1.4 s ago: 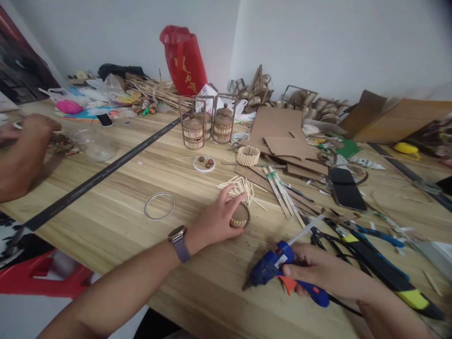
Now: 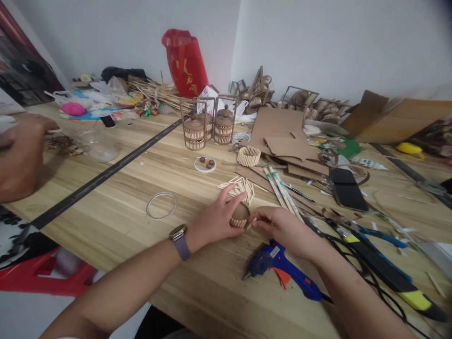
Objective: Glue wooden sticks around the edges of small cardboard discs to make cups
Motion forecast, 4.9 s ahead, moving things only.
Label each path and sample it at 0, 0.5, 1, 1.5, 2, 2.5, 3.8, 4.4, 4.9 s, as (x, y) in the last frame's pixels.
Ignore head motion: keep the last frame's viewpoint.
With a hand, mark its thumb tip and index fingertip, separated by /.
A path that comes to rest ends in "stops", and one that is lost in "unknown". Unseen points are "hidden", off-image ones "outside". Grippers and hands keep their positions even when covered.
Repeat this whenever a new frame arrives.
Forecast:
blue hot glue gun: (272, 257) (272, 257) (272, 257) (272, 257) (272, 257) (272, 257) (271, 256) (292, 236) (287, 242)
right hand: (256, 222)/(251, 227) (251, 223)/(244, 228) (249, 223)/(242, 226) (250, 226)/(244, 227) (254, 224)/(249, 230) (254, 224)/(250, 231) (288, 275)/(290, 274) (279, 246)/(275, 243) (274, 249)/(269, 248)

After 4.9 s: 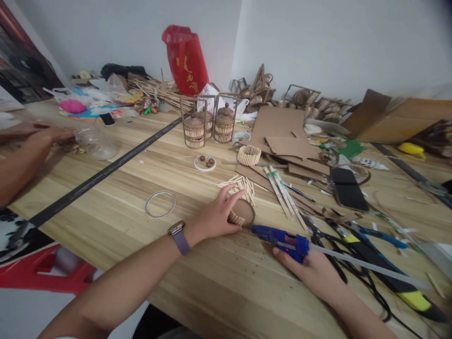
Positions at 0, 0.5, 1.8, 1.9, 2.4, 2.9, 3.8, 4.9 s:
blue hot glue gun: (287, 242) (284, 244) (282, 247) (282, 247) (282, 248) (282, 248) (275, 262) (272, 258)
right hand: (273, 249)/(268, 248) (273, 249)/(269, 250) (271, 249)/(271, 254) (272, 249)/(271, 254) (271, 250)/(271, 254) (273, 250)/(270, 254) (280, 267)/(284, 281) (257, 199)/(253, 194)

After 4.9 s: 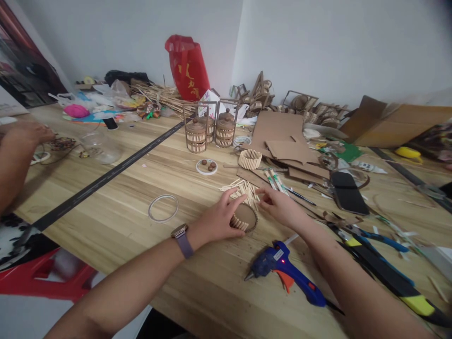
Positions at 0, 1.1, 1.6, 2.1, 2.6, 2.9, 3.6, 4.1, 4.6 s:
blue hot glue gun: (275, 259) (275, 259) (275, 259) (275, 259) (275, 259) (275, 259) (275, 259) (307, 223) (291, 236)
short wooden stick: (257, 198) (249, 228) (249, 228) (248, 228) (249, 227) (249, 227) hidden hidden hidden
right hand: (259, 203)/(254, 198) (252, 228)/(252, 233) (252, 228)/(254, 235) (251, 228)/(255, 234) (251, 227)/(256, 233) (254, 229)/(260, 232) (293, 278)/(292, 275) (294, 241)/(296, 238) (277, 242)/(276, 241)

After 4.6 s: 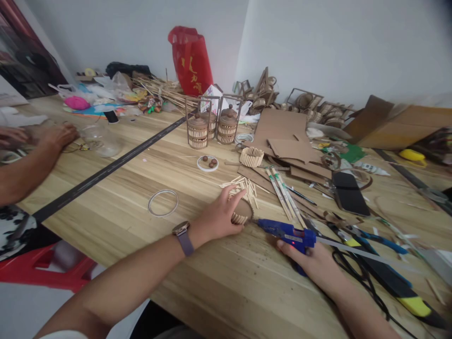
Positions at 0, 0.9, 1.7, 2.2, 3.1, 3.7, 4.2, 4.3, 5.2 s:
blue hot glue gun: (291, 234) (285, 239) (282, 240) (282, 240) (281, 240) (296, 232) (272, 260) stops
right hand: (276, 240)/(275, 239) (273, 245)/(267, 242) (270, 244)/(266, 244) (271, 244)/(266, 243) (271, 243)/(265, 240) (278, 235)/(277, 237) (278, 262)/(290, 278) (279, 248)/(294, 260) (268, 219)/(263, 215)

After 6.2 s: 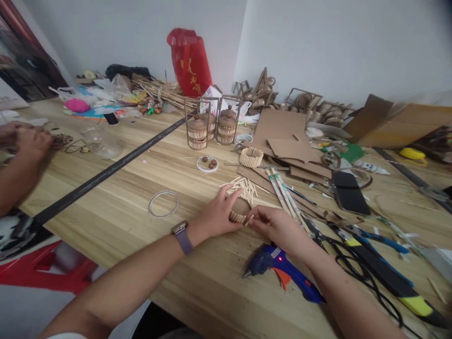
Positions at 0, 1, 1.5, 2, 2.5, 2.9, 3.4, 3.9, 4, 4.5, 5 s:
blue hot glue gun: (272, 258) (272, 258) (272, 258) (272, 258) (272, 258) (272, 258) (273, 257) (290, 231) (306, 225) (291, 236) (287, 238)
right hand: (250, 220)/(249, 225) (248, 220)/(244, 224) (248, 220)/(245, 224) (248, 220)/(245, 225) (249, 220)/(245, 224) (259, 222)/(260, 221) (290, 282)/(289, 275) (297, 247)/(295, 235) (295, 241)/(292, 234) (275, 241)/(272, 240) (273, 244)/(267, 241)

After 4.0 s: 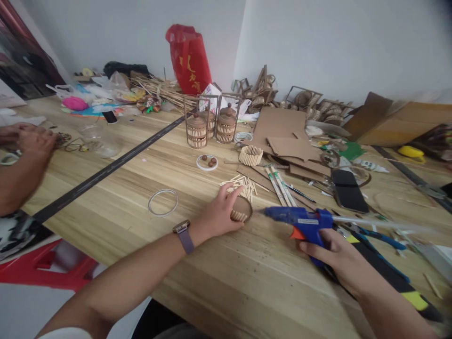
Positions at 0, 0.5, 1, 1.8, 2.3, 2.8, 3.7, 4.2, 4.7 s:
blue hot glue gun: (305, 222) (290, 233) (287, 235) (283, 237) (282, 237) (283, 237) (296, 232) (273, 247) (273, 247)
right hand: (294, 238)/(291, 232) (274, 239)/(271, 237) (272, 241)/(266, 239) (271, 242)/(266, 239) (270, 241)/(265, 239) (270, 241)/(264, 237) (282, 237)/(284, 250) (279, 228)/(294, 242) (251, 186)/(253, 183)

